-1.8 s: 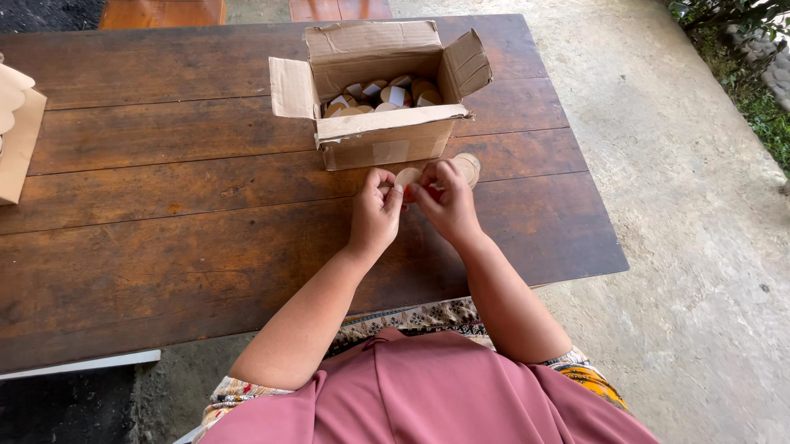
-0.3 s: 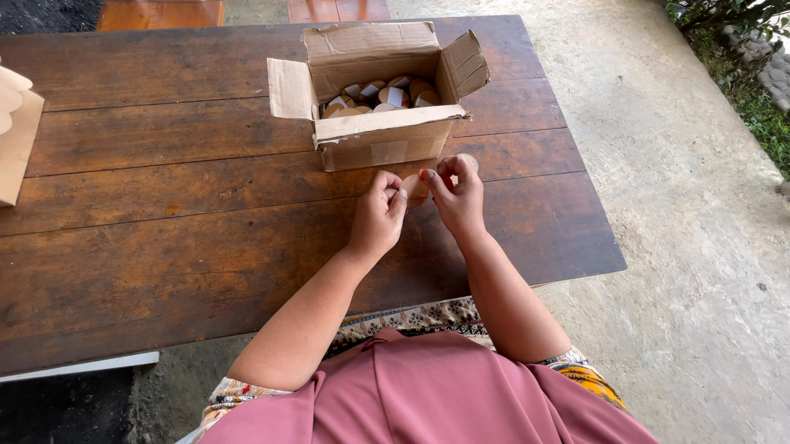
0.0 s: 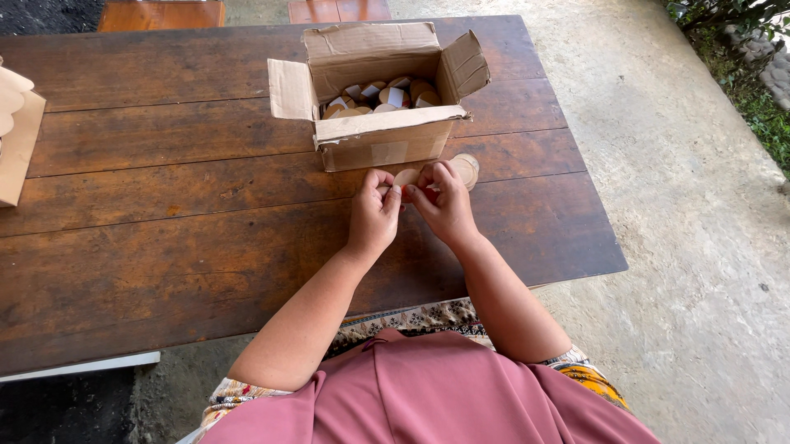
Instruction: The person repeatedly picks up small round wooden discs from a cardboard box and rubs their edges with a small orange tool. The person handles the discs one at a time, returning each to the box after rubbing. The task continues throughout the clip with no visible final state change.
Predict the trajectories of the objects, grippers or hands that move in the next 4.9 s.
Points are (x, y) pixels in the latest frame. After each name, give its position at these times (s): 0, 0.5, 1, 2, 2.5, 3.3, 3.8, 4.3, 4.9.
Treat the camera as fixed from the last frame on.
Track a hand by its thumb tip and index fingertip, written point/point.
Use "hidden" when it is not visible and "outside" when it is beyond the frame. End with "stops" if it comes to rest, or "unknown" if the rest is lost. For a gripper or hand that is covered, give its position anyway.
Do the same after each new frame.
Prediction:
small orange sandpaper piece: (409, 194) (405, 197) (402, 196) (409, 192) (417, 180) (425, 211) (418, 208) (418, 210) (429, 203)
right hand: (406, 187)/(423, 187) (406, 189)/(422, 187) (406, 188)/(423, 186) (406, 187)/(424, 186) (416, 180)/(432, 181) (416, 180)/(428, 182) (407, 189)/(426, 180) (406, 186)/(427, 179) (424, 203)/(422, 177)

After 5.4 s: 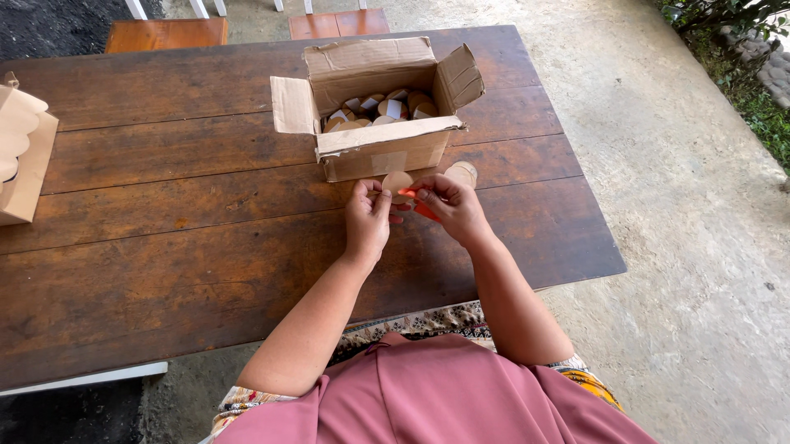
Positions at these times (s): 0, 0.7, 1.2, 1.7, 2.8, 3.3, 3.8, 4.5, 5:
small orange sandpaper piece: (420, 203) (410, 204) (408, 206) (410, 200) (413, 192) (404, 208) (445, 172) (462, 170) (455, 167)
round wooden disc: (397, 186) (402, 191) (401, 192) (404, 194) (412, 203) (401, 194) (414, 206) (458, 175) (466, 173)
left hand: (387, 190)/(384, 186) (394, 194)/(395, 191) (391, 195)/(394, 193) (394, 198)/(398, 194) (403, 202)/(409, 202) (389, 198)/(394, 195) (400, 203)/(405, 200) (454, 175)/(452, 174) (428, 84)/(427, 90)
right hand: (419, 191)/(417, 185) (414, 200)/(416, 195) (412, 204)/(418, 198) (418, 197)/(423, 195) (421, 188)/(429, 185) (412, 202)/(420, 195) (448, 170)/(454, 173) (471, 160)/(475, 168) (465, 160)/(470, 168)

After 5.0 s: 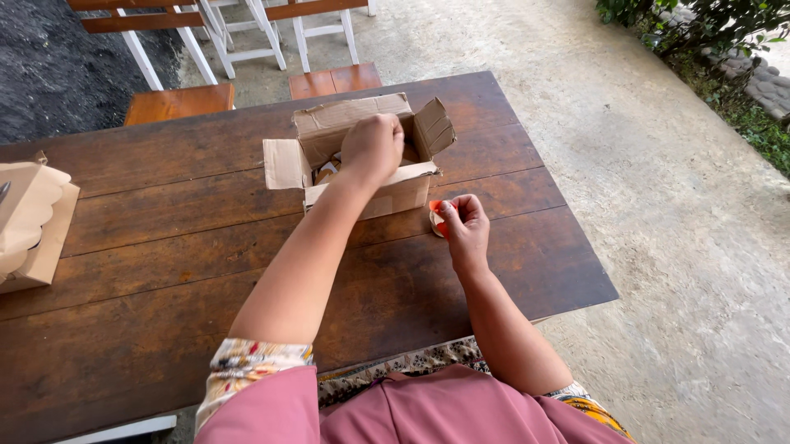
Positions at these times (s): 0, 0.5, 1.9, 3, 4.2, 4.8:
small orange sandpaper piece: (437, 208) (427, 212) (404, 233) (404, 236) (397, 245) (399, 241)
left hand: (405, 136)/(405, 140) (397, 155)/(399, 156) (379, 223)/(389, 227) (394, 240)/(402, 236) (389, 233)/(395, 235) (381, 233)/(388, 233)
right hand: (445, 202)/(451, 209) (436, 207)/(441, 213) (412, 224)/(414, 220) (409, 232)/(417, 227) (402, 238)/(411, 231) (401, 237)/(411, 232)

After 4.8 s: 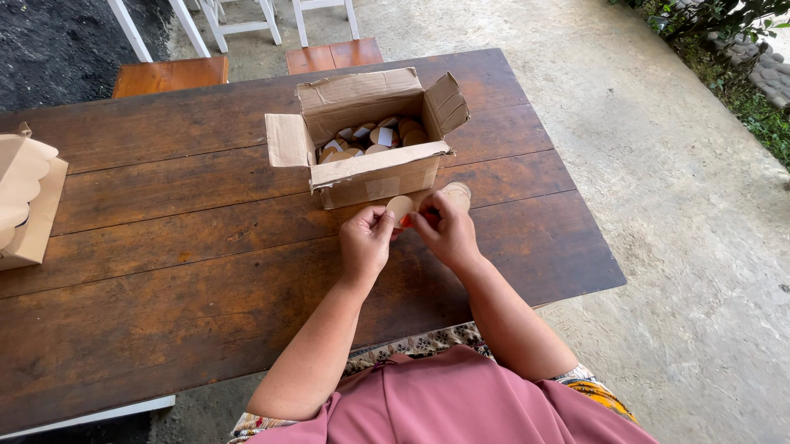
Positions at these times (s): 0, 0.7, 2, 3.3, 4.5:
right hand: (408, 219)/(419, 213) (421, 204)/(432, 202) (414, 215)/(427, 209) stops

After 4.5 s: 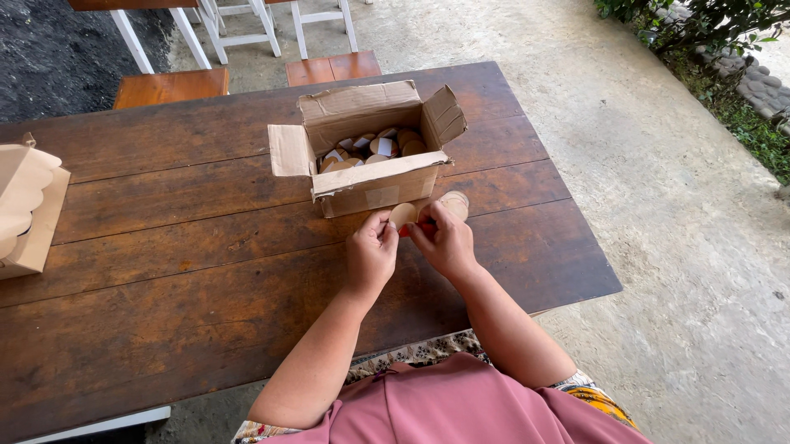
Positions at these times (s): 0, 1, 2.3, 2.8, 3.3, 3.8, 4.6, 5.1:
small orange sandpaper piece: (407, 231) (405, 230) (439, 200) (443, 198) (458, 204) (433, 200) (424, 203) (421, 208)
round wooden disc: (402, 217) (399, 215) (419, 235) (442, 215) hidden hidden hidden hidden
round wooden disc: hidden hidden hidden hidden hidden hidden (389, 119) (388, 183)
left hand: (388, 225)/(394, 216) (385, 223)/(393, 214) (406, 232)/(414, 225) (435, 208)/(438, 207) (444, 203)/(439, 211) (397, 126)/(394, 128) (380, 116)/(383, 113) (366, 176)/(372, 182)
right hand: (407, 226)/(422, 220) (408, 225)/(421, 221) (448, 197)/(456, 201) (456, 193)/(464, 197) (451, 193)/(458, 199) (442, 195)/(449, 200) (431, 198)/(441, 202) (428, 201)/(440, 206)

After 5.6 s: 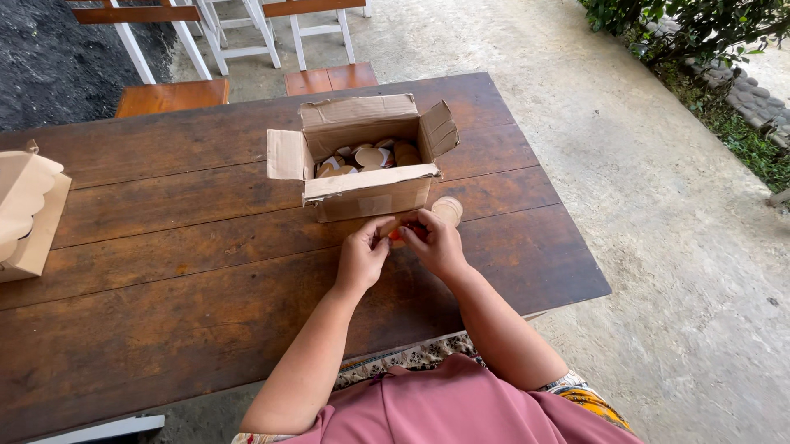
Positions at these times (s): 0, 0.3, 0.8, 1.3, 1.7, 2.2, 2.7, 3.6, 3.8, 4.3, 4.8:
round wooden disc: (391, 229) (398, 227) (396, 228) (401, 234) (404, 239) (405, 245) (398, 241) (400, 236) (395, 230) stops
left hand: (387, 239)/(393, 220) (391, 234)/(394, 236) (386, 231)/(393, 238) (391, 235)/(397, 242) (391, 236)/(399, 246) (399, 247)/(402, 249) (390, 238)/(397, 241) (393, 239)/(400, 240) (387, 234)/(394, 237) stops
right hand: (398, 229)/(403, 220) (408, 220)/(411, 218) (407, 226)/(417, 220) (411, 223)/(421, 217) (409, 224)/(419, 218) (413, 221)/(422, 219) (403, 231)/(412, 224) (407, 226)/(418, 223) (401, 231)/(411, 225) (398, 234)/(409, 227) (405, 222)/(417, 221)

